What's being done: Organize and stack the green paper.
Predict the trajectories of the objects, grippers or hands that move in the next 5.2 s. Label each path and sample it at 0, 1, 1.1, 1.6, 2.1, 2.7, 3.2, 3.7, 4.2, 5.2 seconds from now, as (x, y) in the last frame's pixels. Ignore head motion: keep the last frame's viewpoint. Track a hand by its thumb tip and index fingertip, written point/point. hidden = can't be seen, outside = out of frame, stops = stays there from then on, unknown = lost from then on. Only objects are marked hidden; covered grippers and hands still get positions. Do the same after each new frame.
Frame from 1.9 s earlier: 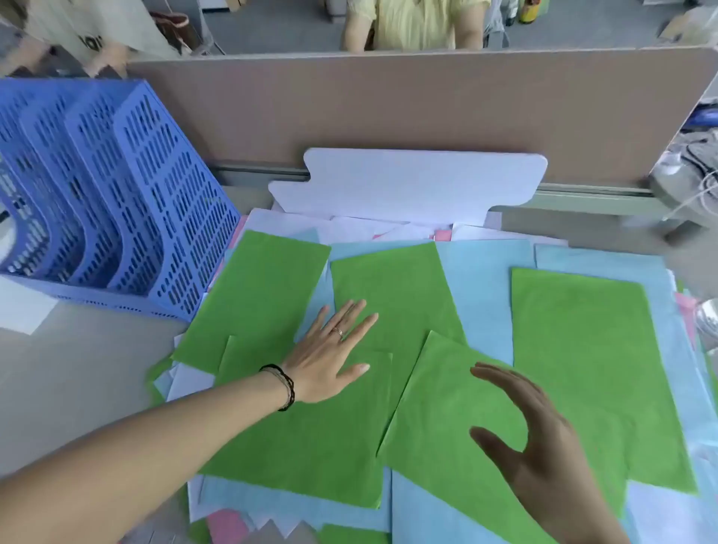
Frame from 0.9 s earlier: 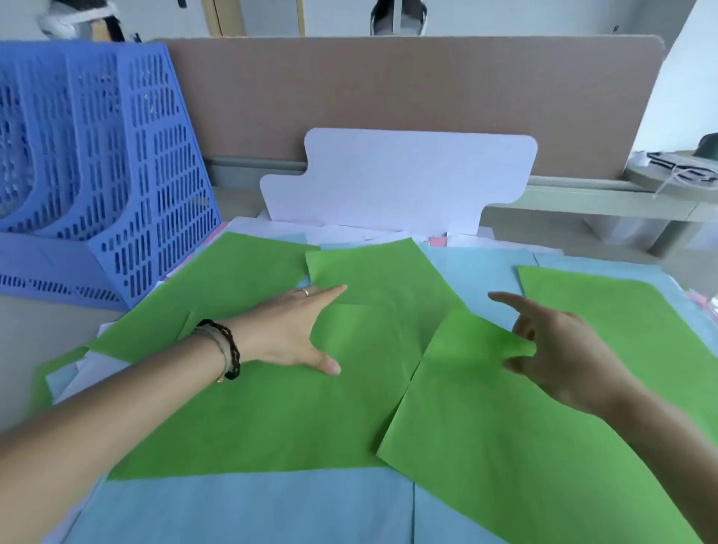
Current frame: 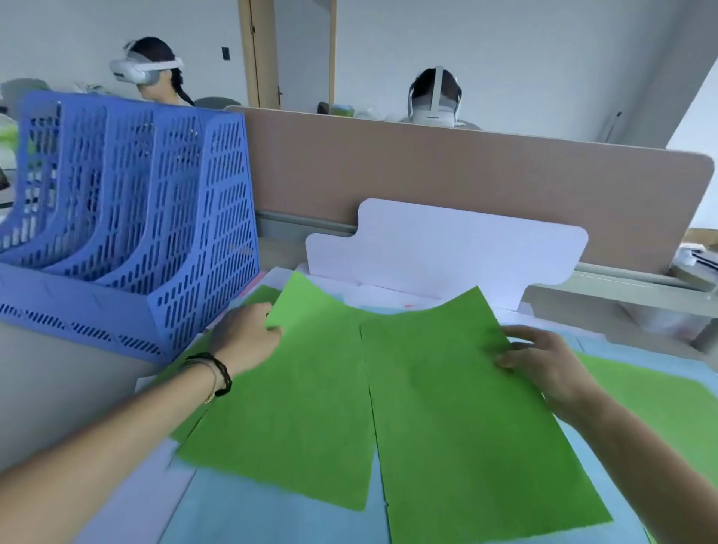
stack of green paper: (466, 409) (376, 420) (366, 425) (371, 425) (387, 386) (587, 436) outside (710, 457) (507, 416) (322, 434)
green paper sheet: (260, 297) (260, 297) (260, 297) (260, 297) (260, 297) (260, 297) (260, 297) (260, 297) (311, 441) hidden
left hand: (282, 328)/(268, 331) (325, 363)/(302, 333) (325, 380)/(302, 333) (319, 386)/(292, 325) (319, 351)/(297, 313) (533, 392)/(528, 375) (669, 433)/(633, 397) (645, 411)/(674, 400) (328, 393)/(284, 340) (284, 367)/(296, 352)
right hand: (506, 372)/(490, 346) (412, 393)/(436, 340) (405, 389)/(425, 335) (417, 367)/(436, 325) (442, 347)/(432, 346) (666, 426)/(650, 401) outside outside (567, 423)/(548, 410) (383, 394)/(374, 384)

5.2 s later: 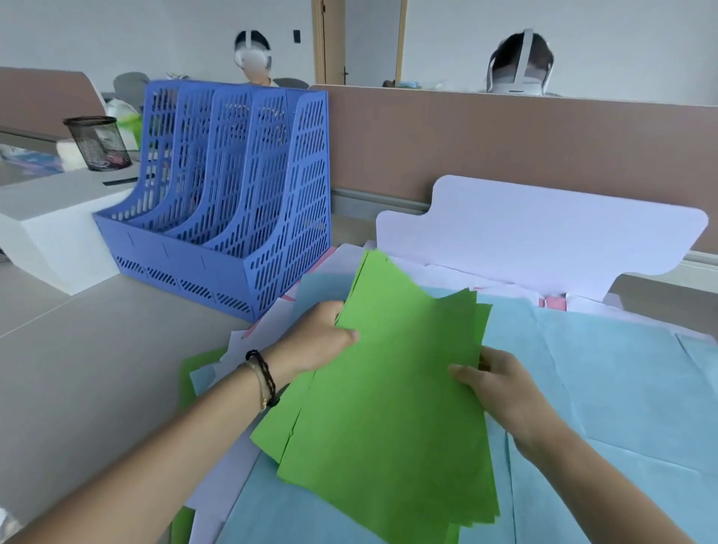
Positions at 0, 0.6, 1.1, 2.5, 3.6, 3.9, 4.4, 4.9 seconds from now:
stack of green paper: (393, 398) (402, 265) (399, 248) (320, 236) (43, 367) (64, 363) (75, 348) (75, 348)
left hand: (358, 333)/(369, 321) (340, 248)/(342, 216) (350, 217)/(345, 183) (199, 362)/(226, 324) outside outside outside (162, 316)/(177, 290)
right hand: (453, 369)/(445, 358) (452, 256)/(447, 228) (441, 243)/(432, 215) (334, 251)/(331, 235) (123, 359)/(118, 318) (132, 351)/(127, 313) (134, 357)/(127, 321) (230, 344)/(222, 301)

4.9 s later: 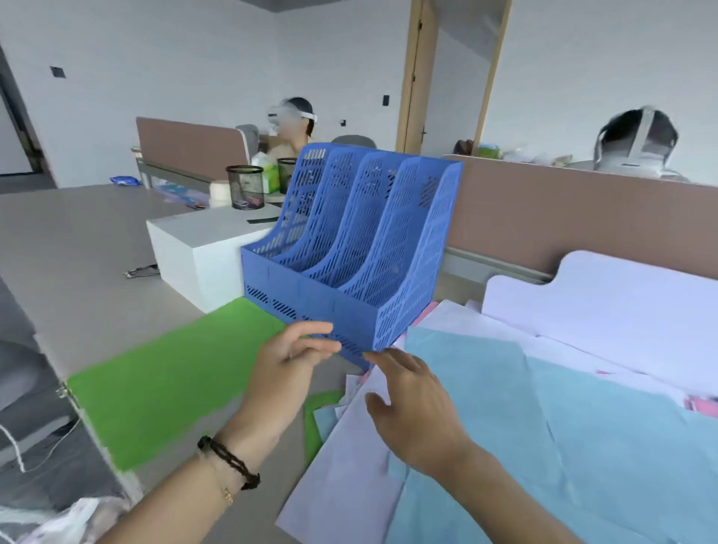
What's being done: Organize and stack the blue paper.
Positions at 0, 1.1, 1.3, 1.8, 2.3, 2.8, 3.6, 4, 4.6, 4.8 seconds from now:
stack of blue paper: (482, 415) (482, 415) (515, 464) (566, 485) (545, 478) (544, 463) (581, 483) (550, 495) (631, 526) (655, 542)
left hand: (314, 354)/(332, 331) (472, 411)/(441, 366) (495, 434)/(454, 373) (536, 445)/(489, 381) (520, 451)/(511, 379) (507, 411)/(502, 363) (590, 415)/(590, 406) (573, 450)/(536, 443) (636, 459)/(647, 461) (662, 475)/(676, 474)
right hand: (372, 393)/(364, 348) (559, 400)/(572, 382) (613, 433)/(626, 411) (669, 458)/(674, 426) (659, 440)/(658, 402) (644, 447)/(626, 405) outside outside outside outside

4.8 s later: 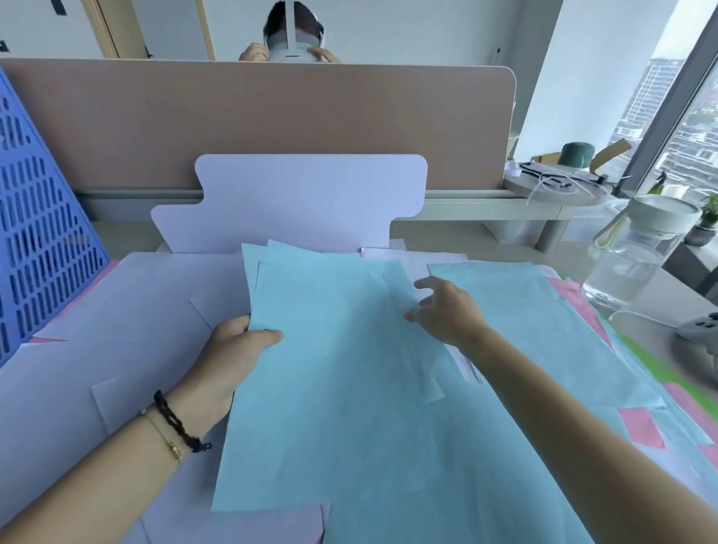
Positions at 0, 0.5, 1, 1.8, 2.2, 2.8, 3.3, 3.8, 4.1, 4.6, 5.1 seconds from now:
stack of blue paper: (331, 376) (329, 361) (330, 366) (336, 368) (330, 361) (339, 359) (333, 364) (327, 357) (303, 286) (260, 170) (254, 222)
blue paper sheet: (533, 325) (533, 325) (473, 297) (334, 357) hidden hidden hidden hidden hidden hidden hidden
blue paper sheet: (482, 477) (482, 477) (482, 477) (482, 477) (521, 518) (498, 251) (331, 348) hidden hidden hidden hidden
left hand: (280, 336)/(291, 329) (279, 335)/(283, 317) (271, 345)/(282, 332) (277, 340)/(284, 329) (277, 359)/(284, 335) (276, 362)/(287, 339) (266, 319)/(286, 331) (286, 327)/(291, 325) (266, 277)/(266, 244) (222, 196)/(218, 163) (209, 220)/(206, 183)
right hand: (405, 314)/(416, 284) (462, 349)/(477, 290) (462, 275)/(477, 288) (493, 409)/(487, 371) (519, 430)/(539, 392) (532, 213)/(511, 206) (256, 384)/(270, 363) (359, 326)/(351, 303) (366, 259)/(355, 249) (337, 184)/(329, 163) (329, 223)/(318, 201)

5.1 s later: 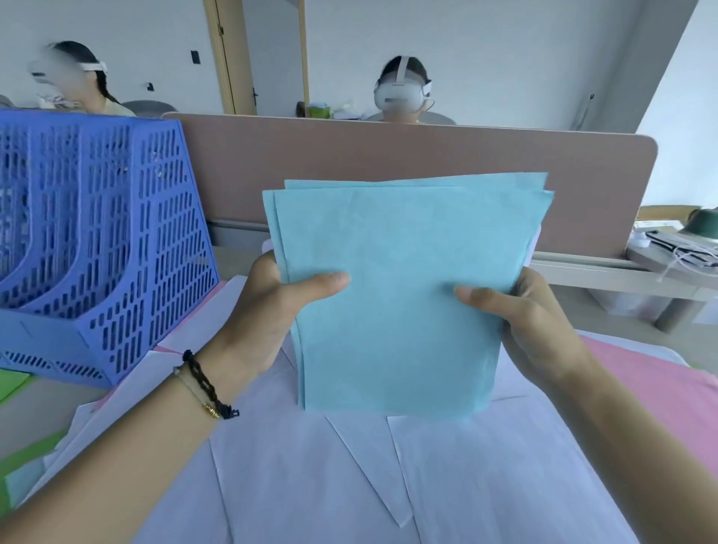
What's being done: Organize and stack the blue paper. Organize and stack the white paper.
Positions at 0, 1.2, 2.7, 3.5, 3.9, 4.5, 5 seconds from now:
stack of blue paper: (402, 292) (380, 222) outside outside stops
left hand: (346, 277)/(348, 242) (262, 368)/(268, 335) outside outside (128, 440)/(140, 396) (245, 401)/(213, 371) (194, 418)/(179, 393)
right hand: (461, 294)/(446, 267) (398, 265)/(395, 237) outside outside/(18, 394) (184, 423)/(177, 408) (321, 445)/(330, 388) (263, 475)/(300, 389)

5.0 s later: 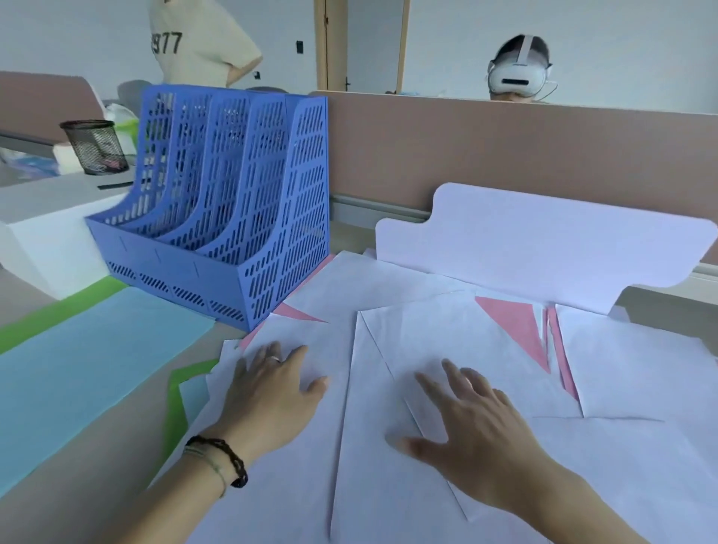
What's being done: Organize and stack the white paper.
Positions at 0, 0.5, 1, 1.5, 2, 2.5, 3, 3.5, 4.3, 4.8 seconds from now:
stack of white paper: (280, 449) (280, 449) (298, 428) (316, 438) (339, 410) (314, 407) (328, 409) (352, 370) (617, 430) (634, 430)
left hand: (322, 370)/(304, 346) (328, 383)/(284, 331) (319, 382)/(278, 330) (281, 371)/(283, 335) (278, 380)/(291, 339) (240, 379)/(257, 354) (264, 332)/(267, 336) (304, 312)/(310, 306) (523, 361)/(523, 357) (527, 368)/(523, 363)
right hand: (393, 434)/(419, 363) (354, 485)/(378, 362) (417, 421)/(427, 345) (428, 381)/(410, 354) (392, 362)/(382, 340) (463, 328)/(461, 335) (344, 405)/(338, 398) (647, 498)/(619, 392) (685, 392)/(704, 361) (713, 390)/outside

